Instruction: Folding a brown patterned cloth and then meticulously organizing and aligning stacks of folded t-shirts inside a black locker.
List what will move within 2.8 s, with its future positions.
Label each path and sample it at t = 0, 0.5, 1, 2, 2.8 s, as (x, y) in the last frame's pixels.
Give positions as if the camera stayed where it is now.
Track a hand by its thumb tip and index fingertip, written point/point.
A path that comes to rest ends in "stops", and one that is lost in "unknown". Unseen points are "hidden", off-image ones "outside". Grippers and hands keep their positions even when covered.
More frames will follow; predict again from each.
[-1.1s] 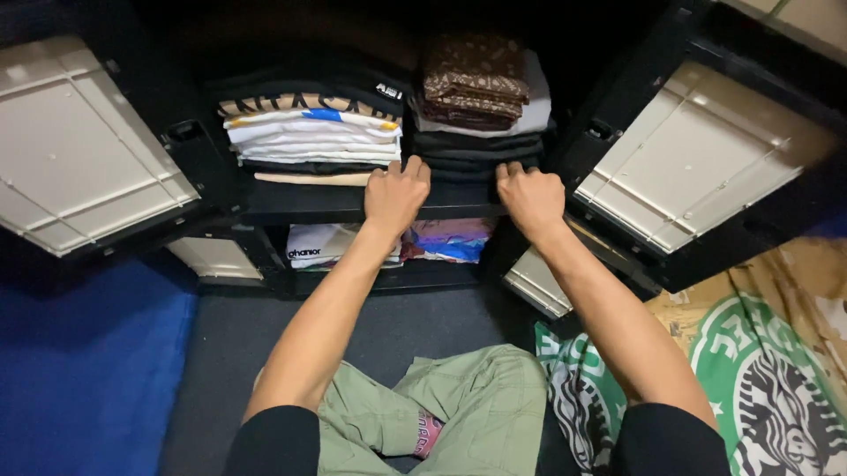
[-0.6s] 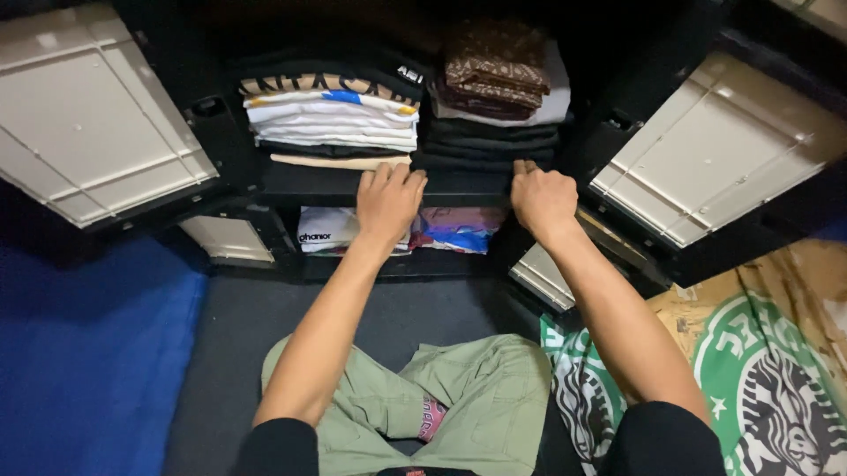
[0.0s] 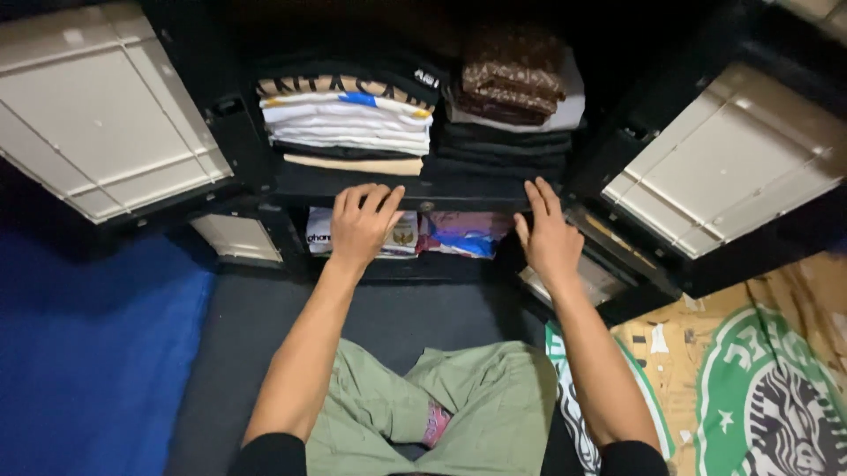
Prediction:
left hand: (405, 209)/(400, 189) (403, 205)/(399, 192) (403, 205)/(398, 192) (403, 205)/(398, 191) (384, 234)/(386, 219)
right hand: (521, 219)/(529, 184) (518, 211)/(527, 184) (523, 213)/(527, 184) (501, 214)/(529, 188) (516, 247)/(530, 216)

